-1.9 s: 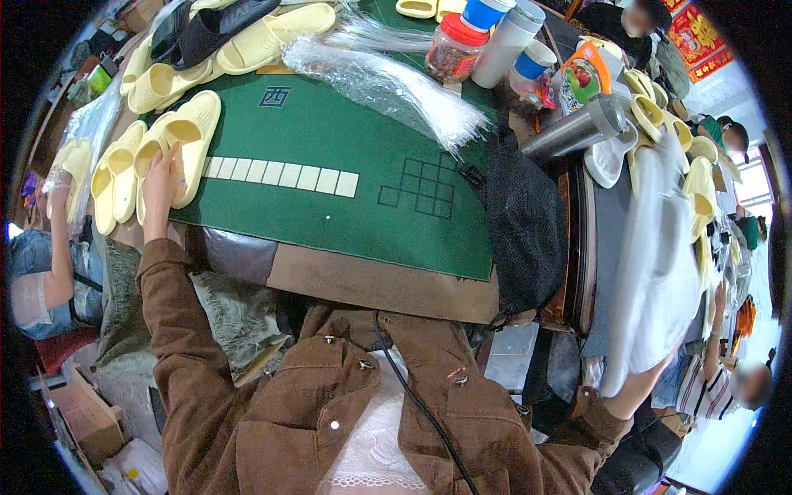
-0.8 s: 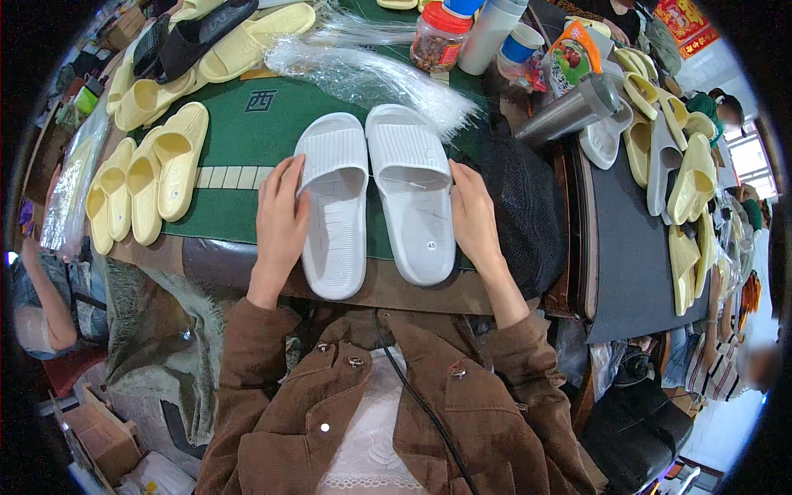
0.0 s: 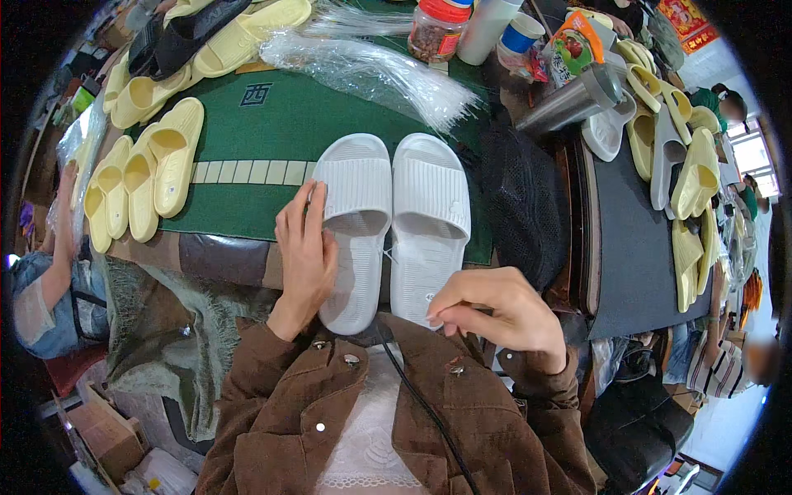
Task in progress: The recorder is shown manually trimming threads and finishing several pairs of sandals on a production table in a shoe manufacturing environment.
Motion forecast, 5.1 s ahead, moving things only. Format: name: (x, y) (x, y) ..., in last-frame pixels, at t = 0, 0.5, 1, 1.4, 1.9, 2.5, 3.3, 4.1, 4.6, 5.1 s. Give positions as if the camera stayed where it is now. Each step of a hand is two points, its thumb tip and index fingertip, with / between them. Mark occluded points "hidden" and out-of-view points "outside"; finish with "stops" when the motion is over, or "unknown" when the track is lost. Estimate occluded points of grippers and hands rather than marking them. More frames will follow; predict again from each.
light gray slide sandal: (354, 230) (351, 209) (351, 209) (351, 209) (351, 209) (351, 206) (350, 205) (350, 205) (350, 205) (354, 238)
light gray slide sandal: (429, 226) (429, 226) (429, 226) (429, 226) (429, 226) (432, 209) (431, 207) (424, 230) stops
clear plastic loop tie: hidden (523, 198) (489, 261) (411, 250) (400, 253) (387, 254) hidden (391, 148) (392, 142) (393, 134)
left hand: (321, 234)/(326, 186) (432, 269)/(462, 239) (328, 245)/(352, 249) (394, 285)/(404, 297) (373, 274)/(396, 266) (373, 259)/(351, 209) (405, 230)/(377, 223) (405, 217)/(380, 206) (406, 213)/(380, 212) (384, 238)/(373, 220)
right hand: (447, 317)/(443, 317) (583, 204)/(575, 189) (530, 212)/(520, 209) (425, 236)/(409, 238) (415, 240)/(402, 234) (418, 253)/(419, 224) (393, 225)/(403, 225) (396, 143)/(406, 142) (398, 146)/(396, 140) (410, 138)/(406, 127)

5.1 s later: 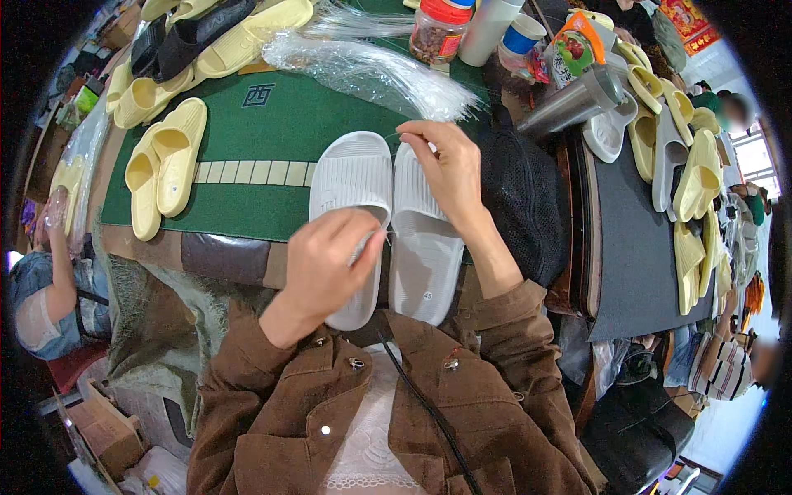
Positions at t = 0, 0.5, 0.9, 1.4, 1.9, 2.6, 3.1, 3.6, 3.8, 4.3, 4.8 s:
yellow slide sandal: hidden hidden hidden (687, 269) (687, 269) (687, 269) (687, 269) (687, 269) (687, 269) (679, 261) (643, 270)
clear plastic loop tie: (394, 135) (388, 143) (386, 140) (389, 146) (392, 149) (395, 143) (396, 150) (396, 157) stops
left hand: (384, 238)/(373, 221) (382, 143)/(384, 141) (377, 143)/(375, 138) (386, 152)/(384, 152) (387, 152)/(386, 149) (386, 150)/(386, 146) (382, 150)/(383, 143) (385, 155)/(390, 146) stops
right hand: (410, 139)/(407, 128) (403, 147)/(402, 143) (405, 144)/(401, 142) (401, 149)/(395, 136) (403, 149)/(400, 143) (403, 147)/(397, 134) (389, 159)/(385, 129) (463, 123)/(433, 111) (674, 241)/(640, 184) (681, 256)/(682, 267) (646, 281)/(644, 285)

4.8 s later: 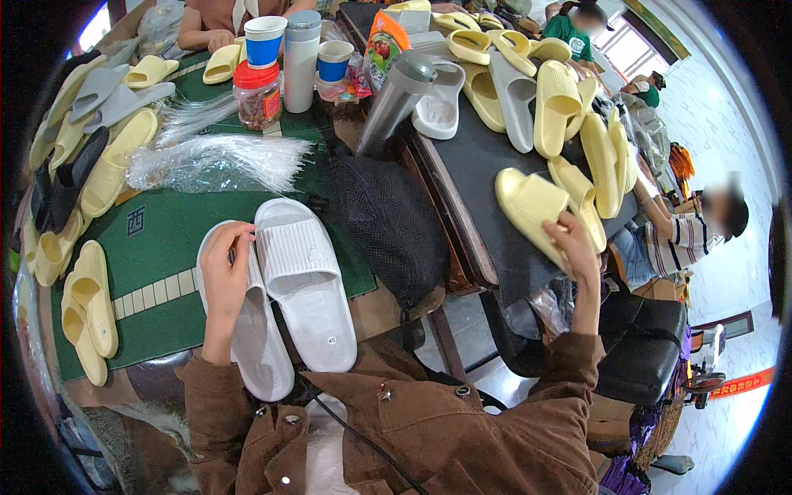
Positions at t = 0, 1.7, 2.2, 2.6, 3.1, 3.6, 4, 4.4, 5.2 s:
light gray slide sandal: (252, 316) (139, 291) (89, 327) (91, 324) (58, 340) stops
light gray slide sandal: (304, 283) (197, 280) (121, 297) (131, 304) (93, 320) stops
yellow slide sandal: (536, 213) (504, 236) (510, 240) (354, 308) (259, 293) (247, 299) (262, 315) stops
yellow slide sandal: (577, 196) (528, 192) (526, 196) (331, 225) (286, 239) (285, 249) (288, 264) (288, 264) (310, 279)
clear plastic loop tie: hidden hidden hidden hidden hidden (332, 357) (356, 345) hidden hidden
left hand: (243, 234)/(249, 229) (184, 314)/(175, 282) (108, 320)/(101, 295) (126, 313)/(119, 292) (84, 327)/(81, 308) (94, 341)/(85, 317) (253, 271)/(244, 235) (268, 259)/(262, 231) (285, 272)/(284, 245)
right hand: (543, 221)/(544, 225) (537, 223)/(537, 202) (532, 223)/(530, 204) (374, 276)/(366, 234) (280, 264)/(292, 263) (295, 269)/(279, 248) (321, 244)/(302, 244) (596, 32)/outside (295, 204)/(285, 205)

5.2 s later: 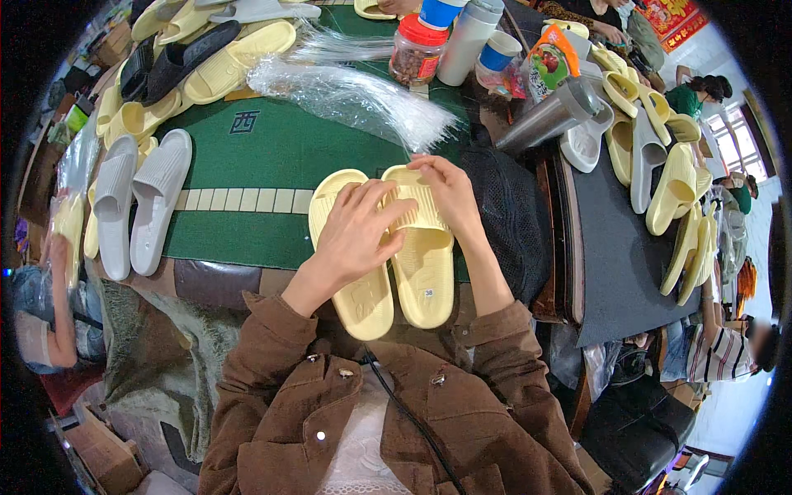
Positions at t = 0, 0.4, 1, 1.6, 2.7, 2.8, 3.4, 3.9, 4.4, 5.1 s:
yellow slide sandal: (353, 260) (350, 250) (350, 250) (350, 250) (349, 232) (350, 232) stops
yellow slide sandal: (421, 247) (414, 251) (414, 251) (414, 251) (417, 228) (417, 229) (417, 228) (420, 257) stops
clear plastic loop tie: hidden hidden (456, 292) (450, 362) hidden hidden hidden (379, 172) hidden hidden
left hand: (397, 231)/(408, 205) (389, 216)/(395, 180) (321, 278)/(334, 265) (373, 333)/(389, 320) (408, 270)/(375, 230) (408, 266)/(375, 231) (398, 248)/(376, 235) (408, 241)/(380, 236) (408, 242)/(381, 242) (407, 248)/(383, 247)
right hand: (426, 170)/(415, 167) (411, 200)/(396, 187) (578, 232)/(570, 212) (447, 257)/(439, 253) (401, 239)/(403, 243) (401, 238)/(403, 244) (399, 235)/(402, 242) (397, 169)/(395, 168) (382, 176)/(384, 177) (390, 180)/(390, 180)

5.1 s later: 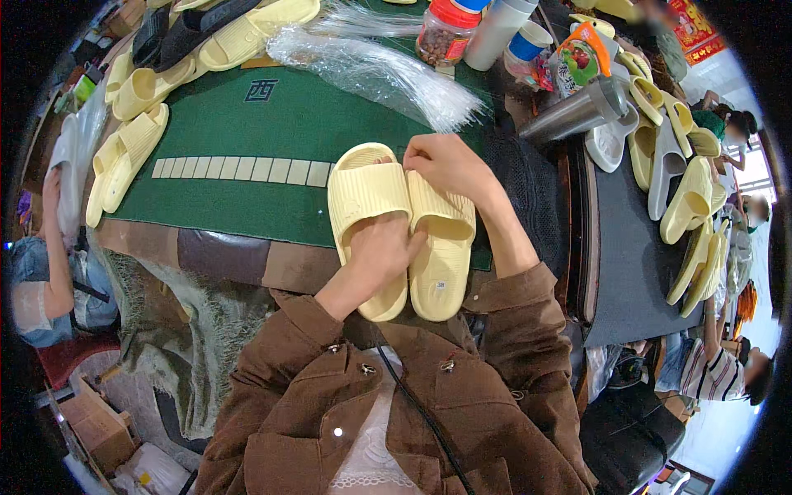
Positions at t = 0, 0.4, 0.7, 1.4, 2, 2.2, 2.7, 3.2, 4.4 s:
yellow slide sandal: (369, 214) (370, 213) (369, 213) (373, 239) stops
clear plastic loop tie: hidden (392, 139) (393, 136) (395, 130) (404, 140) (405, 140) stops
left hand: (423, 230)/(398, 227) (424, 226)/(397, 223) (424, 228)/(396, 224) (408, 248)/(404, 218) (400, 144)/(397, 139) (397, 144)/(395, 140) (408, 145)/(406, 141) (404, 146)/(405, 139) (395, 146)/(401, 140)
right hand: (411, 159)/(411, 159) (413, 139)/(407, 137) (390, 145)/(382, 143) (417, 133)/(414, 134) (416, 142)/(411, 141) (419, 141)/(413, 139) (415, 139)/(414, 140) (415, 142)/(415, 142) (509, 144)/(473, 138)

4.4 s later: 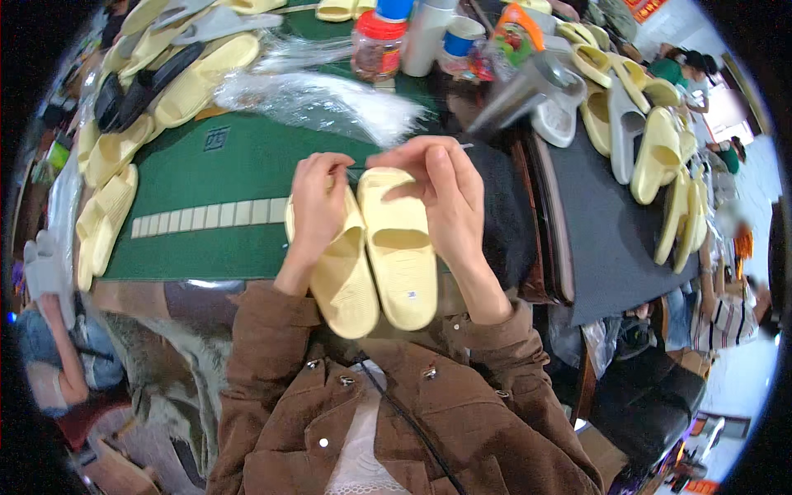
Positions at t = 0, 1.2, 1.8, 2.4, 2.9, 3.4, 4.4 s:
yellow slide sandal: (340, 262) (340, 262) (340, 262) (340, 262) (340, 262) (340, 262) (175, 205)
yellow slide sandal: (398, 247) (398, 247) (398, 247) (398, 247) (398, 247) (398, 247) (224, 209)
yellow slide sandal: (656, 155) (654, 153) (744, 205) (589, 223) (547, 244) (556, 217) (538, 234)
yellow slide sandal: hidden (680, 154) (674, 207) (592, 160) (598, 210) (602, 191) (589, 224)
left hand: (343, 169)/(347, 163) (336, 172)/(343, 167) (338, 171)/(343, 167) (339, 169)/(344, 166) (339, 169)/(344, 165) (332, 192)/(340, 183) (196, 231)/(196, 217)
right hand: (436, 146)/(401, 149) (642, 183)/(637, 193) (726, 273)/(715, 235) (638, 279)/(626, 252) (591, 284)/(602, 280) (586, 211)/(600, 210) (543, 226)/(534, 203)

